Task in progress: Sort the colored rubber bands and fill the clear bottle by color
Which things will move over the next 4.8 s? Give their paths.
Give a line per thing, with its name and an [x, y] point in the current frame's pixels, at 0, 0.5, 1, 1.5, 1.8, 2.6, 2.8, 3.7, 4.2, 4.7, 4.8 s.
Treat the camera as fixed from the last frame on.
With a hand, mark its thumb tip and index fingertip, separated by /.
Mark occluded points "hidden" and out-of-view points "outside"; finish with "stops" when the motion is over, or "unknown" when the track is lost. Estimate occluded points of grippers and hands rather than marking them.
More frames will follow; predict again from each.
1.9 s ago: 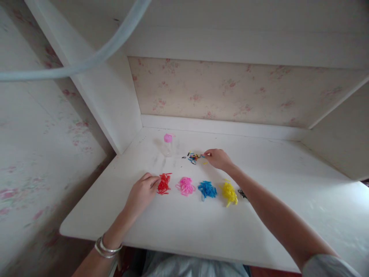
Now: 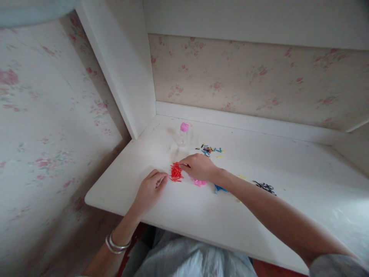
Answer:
black rubber band: hidden hidden [209, 154] [243, 168] hidden hidden hidden hidden hidden hidden hidden
black rubber band: [197, 148] [197, 148] [197, 148] [197, 148] [197, 148] [198, 149] [199, 149] [271, 185] hidden hidden hidden
left hand: [168, 178]/[171, 177] [168, 179]/[170, 178] [169, 178]/[170, 178] [169, 178]/[171, 177] [190, 170]/[190, 170] [200, 150]/[197, 150] [201, 149]/[199, 149] [278, 181]/[271, 184] [226, 187]/[224, 190] [197, 194]/[198, 198] [196, 194]/[198, 199]
right hand: [183, 165]/[186, 171] [215, 159]/[213, 162] [212, 157]/[210, 156] [250, 171]/[245, 172] [283, 195]/[277, 194] [300, 206]/[293, 203] [299, 206]/[293, 204] [304, 207]/[295, 203] [282, 190]/[273, 187] [230, 154]/[227, 150] [228, 153]/[225, 150]

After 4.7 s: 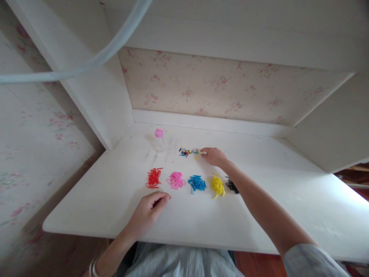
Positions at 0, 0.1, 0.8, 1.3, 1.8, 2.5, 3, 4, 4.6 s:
yellow rubber band: [201, 152] [200, 152] [213, 169] hidden hidden hidden hidden hidden hidden
yellow rubber band: [195, 158] [195, 158] [195, 158] [195, 158] [196, 158] [215, 173] hidden hidden hidden
blue rubber band: hidden hidden [196, 151] [196, 151] [196, 151] [196, 151] [196, 151] [198, 151] [200, 176]
left hand: [168, 197]/[171, 201] [168, 197]/[171, 202] [170, 200]/[173, 206] [180, 188]/[179, 196] [197, 160]/[196, 160] [213, 173]/[213, 175] [200, 171]/[200, 175] [165, 201]/[168, 207] [167, 201]/[170, 206]
right hand: [204, 155]/[201, 152] [202, 154]/[200, 152] [214, 168]/[212, 171] [225, 178]/[220, 180] [233, 204]/[228, 201] [236, 201]/[231, 198] [231, 196]/[226, 194] [200, 153]/[199, 154] [206, 173]/[202, 177]

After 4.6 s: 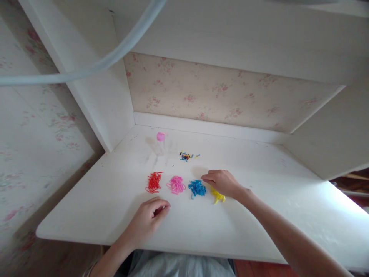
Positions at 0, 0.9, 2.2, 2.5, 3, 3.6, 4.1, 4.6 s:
yellow rubber band: hidden hidden [198, 157] [198, 157] [197, 157] [213, 178] hidden hidden
left hand: [169, 207]/[171, 212] [200, 156]/[197, 157] [187, 185]/[185, 193] [159, 203]/[162, 207] [154, 203]/[158, 204] [155, 203]/[158, 205] [185, 172]/[186, 176] [187, 155]/[186, 156]
right hand: [207, 178]/[203, 181] [230, 205]/[224, 203] [223, 191]/[219, 192] [206, 161]/[204, 161] [200, 158]/[198, 159] [216, 177]/[214, 180] [224, 200]/[217, 200] [228, 204]/[223, 202]

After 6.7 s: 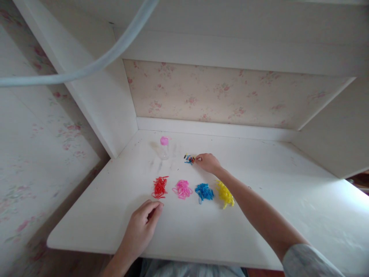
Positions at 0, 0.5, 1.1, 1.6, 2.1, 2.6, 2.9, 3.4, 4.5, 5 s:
black rubber band: [195, 158] [195, 158] [195, 156] [198, 157] [231, 171] hidden hidden hidden hidden hidden
pink rubber band: hidden hidden hidden hidden hidden hidden hidden [186, 161] [187, 181] hidden
left hand: [161, 207]/[165, 207] [162, 208]/[166, 211] [162, 208]/[167, 210] [162, 209]/[167, 211] [164, 211]/[167, 210] [170, 203]/[171, 205] [187, 179]/[186, 183] [187, 162]/[186, 162] [188, 179]/[187, 183] [154, 205]/[155, 204]
right hand: [196, 160]/[195, 160] [196, 159]/[195, 160] [195, 157]/[194, 158] [203, 157]/[202, 158] [237, 173]/[234, 173] [264, 197]/[259, 194] [266, 203]/[260, 199] [268, 203]/[262, 199] [260, 195]/[254, 193] [206, 164]/[202, 158]

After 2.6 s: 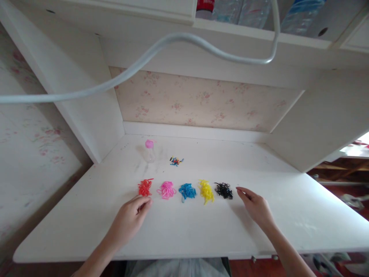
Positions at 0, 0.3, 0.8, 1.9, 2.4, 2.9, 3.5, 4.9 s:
pink rubber band: hidden hidden [171, 163] [169, 181] hidden hidden hidden hidden
blue rubber band: [182, 160] [182, 160] [182, 160] [182, 160] [182, 160] [187, 162] [187, 183] hidden
left hand: [151, 203]/[154, 204] [169, 178]/[169, 183] [171, 164]/[171, 164] [169, 179]/[170, 183] [136, 206]/[138, 206] [136, 205]/[139, 206] [139, 206]/[141, 208] [175, 163]/[174, 164]
right hand: [238, 191]/[236, 190] [240, 196]/[237, 194] [241, 196]/[238, 194] [234, 189]/[231, 188] [190, 165]/[187, 160] [189, 162]/[188, 162] [189, 181]/[191, 185] [213, 205]/[209, 205]

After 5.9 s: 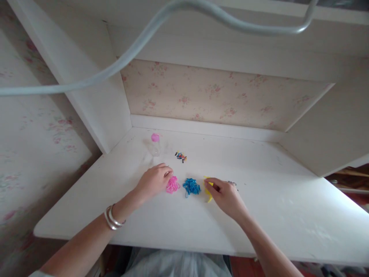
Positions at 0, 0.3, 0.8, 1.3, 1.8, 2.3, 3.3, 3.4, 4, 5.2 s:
pink rubber band: hidden hidden [184, 158] [171, 176] hidden hidden hidden hidden hidden hidden
yellow rubber band: hidden hidden hidden hidden [182, 157] [185, 158] [214, 179] hidden hidden hidden
left hand: [174, 172]/[174, 178] [144, 190]/[148, 192] [139, 194]/[144, 195] [141, 194]/[144, 196] [142, 195]/[145, 196] [142, 194]/[145, 196] [158, 183]/[160, 186] [162, 179]/[164, 183] [184, 161]/[183, 162] [185, 153]/[183, 156]
right hand: [208, 186]/[205, 187] [189, 164]/[188, 165] [186, 159]/[187, 163] [174, 176]/[176, 181] [185, 168]/[185, 170] [185, 159]/[187, 161] [218, 181]/[218, 188] [220, 181]/[217, 187] [230, 202]/[226, 202] [230, 203]/[225, 202]

